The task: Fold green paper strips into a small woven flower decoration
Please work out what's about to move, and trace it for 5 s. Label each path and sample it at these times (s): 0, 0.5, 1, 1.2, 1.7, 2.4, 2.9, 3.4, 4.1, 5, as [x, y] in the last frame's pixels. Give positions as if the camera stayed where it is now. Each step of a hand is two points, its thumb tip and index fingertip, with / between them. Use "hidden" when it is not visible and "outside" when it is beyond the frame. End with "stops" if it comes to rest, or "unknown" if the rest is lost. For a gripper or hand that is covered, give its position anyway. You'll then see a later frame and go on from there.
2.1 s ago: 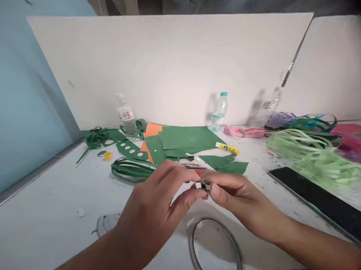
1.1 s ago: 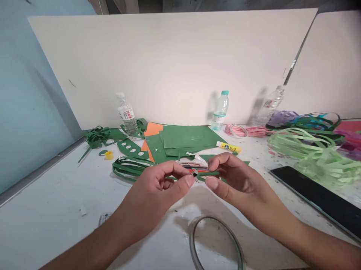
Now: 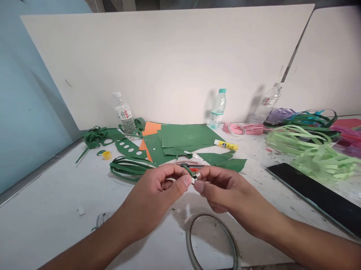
small rolled green paper stem with taped tabs: [192, 175] [192, 176] [193, 175] [192, 173] [191, 172] [193, 173] [190, 175] [191, 176] [190, 172] [192, 185]
left hand: [194, 175]/[192, 187] [192, 177]/[191, 188] [192, 179]/[190, 185] [192, 179]/[189, 184] [188, 183]/[188, 188] [190, 180]/[189, 185] [190, 183]/[188, 194] [192, 183]/[188, 194] [186, 181]/[187, 185] [186, 178]/[185, 191]
right hand: [193, 181]/[195, 186] [193, 183]/[200, 188] [193, 181]/[199, 188] [192, 180]/[196, 188] [188, 190]/[194, 187] [191, 182]/[196, 188] [191, 184]/[197, 190] [193, 185]/[198, 192] [191, 183]/[197, 192] [195, 188]/[192, 185]

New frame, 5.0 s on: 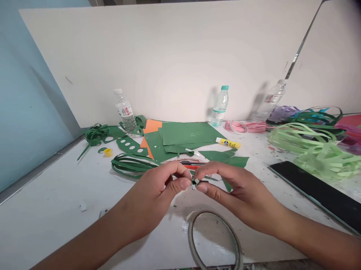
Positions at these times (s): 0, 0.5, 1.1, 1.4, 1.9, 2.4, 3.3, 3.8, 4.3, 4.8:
left hand: [189, 175]/[188, 188] [187, 176]/[193, 180] [181, 177]/[190, 178] [180, 178]/[193, 181] [181, 181]/[192, 186] [181, 181]/[192, 188] [188, 178]/[195, 183] [189, 176]/[196, 184] [182, 176]/[190, 177] [185, 178]/[197, 182]

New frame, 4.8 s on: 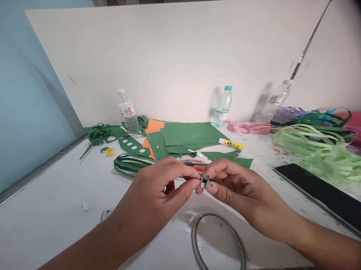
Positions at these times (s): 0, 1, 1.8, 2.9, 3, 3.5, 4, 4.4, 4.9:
small rolled green paper stem with taped tabs: [205, 181] [204, 177] [209, 184] [199, 184] stops
left hand: [190, 180]/[202, 184] [194, 184]/[199, 180] [187, 180]/[198, 183] [195, 183]/[192, 198] [195, 185]/[193, 197] [196, 186]/[193, 195] [194, 185]/[192, 197] [194, 184]/[191, 198] [195, 185]/[191, 201]
right hand: [207, 185]/[206, 182] [207, 179]/[203, 181] [206, 181]/[201, 183] [200, 190]/[199, 188] stops

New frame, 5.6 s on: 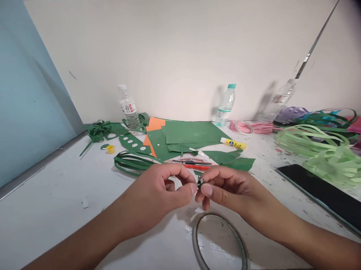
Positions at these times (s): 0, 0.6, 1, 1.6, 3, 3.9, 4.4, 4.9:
left hand: [198, 186]/[192, 199] [200, 186]/[195, 198] [198, 194]/[197, 201] [199, 190]/[198, 196] [196, 187]/[196, 193] [199, 179]/[194, 190] [196, 185]/[191, 193] [192, 182]/[189, 191]
right hand: [202, 188]/[201, 189] [203, 190]/[202, 193] [205, 196]/[204, 200] [205, 193]/[205, 197] [205, 191]/[206, 194] [203, 184]/[204, 189] [202, 185]/[202, 189] [201, 181]/[201, 186]

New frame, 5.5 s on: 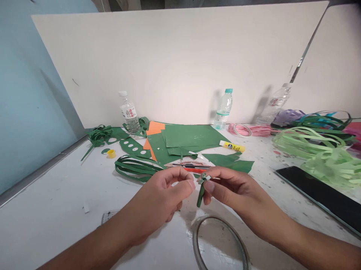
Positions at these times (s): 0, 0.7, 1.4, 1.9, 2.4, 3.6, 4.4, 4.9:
left hand: [193, 183]/[191, 190] [191, 177]/[186, 189] [195, 169]/[191, 186] [197, 182]/[195, 191] [199, 184]/[196, 192] [202, 180]/[198, 192] [190, 171]/[189, 176] [196, 186]/[206, 176]
right hand: [202, 184]/[201, 185] [202, 189]/[201, 190] [205, 192]/[208, 191] [204, 193]/[203, 190] [204, 194]/[204, 191] [205, 188]/[203, 185] [207, 186]/[200, 183] [208, 181]/[211, 186]

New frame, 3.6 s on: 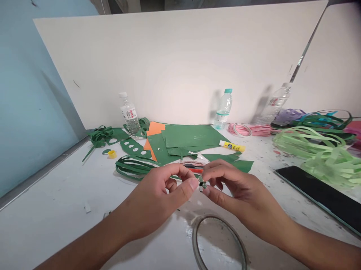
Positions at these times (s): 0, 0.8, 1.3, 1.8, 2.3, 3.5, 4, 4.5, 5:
small rolled green paper stem with taped tabs: [202, 184] [201, 179] [203, 183] [197, 178] [202, 181] [205, 192] [202, 186] [206, 179] [203, 182]
left hand: [200, 180]/[196, 191] [188, 171]/[188, 176] [195, 186]/[204, 176] [188, 184]/[195, 178] [188, 183]/[199, 180] [190, 192]/[200, 196] [191, 191]/[193, 188] [200, 180]/[201, 177] [207, 188]/[205, 191]
right hand: [203, 187]/[201, 185] [205, 186]/[198, 183] [206, 181]/[209, 185] [209, 179]/[210, 187] [208, 185]/[209, 190] [207, 185]/[210, 193] [206, 206]/[203, 186] [209, 184]/[207, 183] [209, 180]/[203, 184]

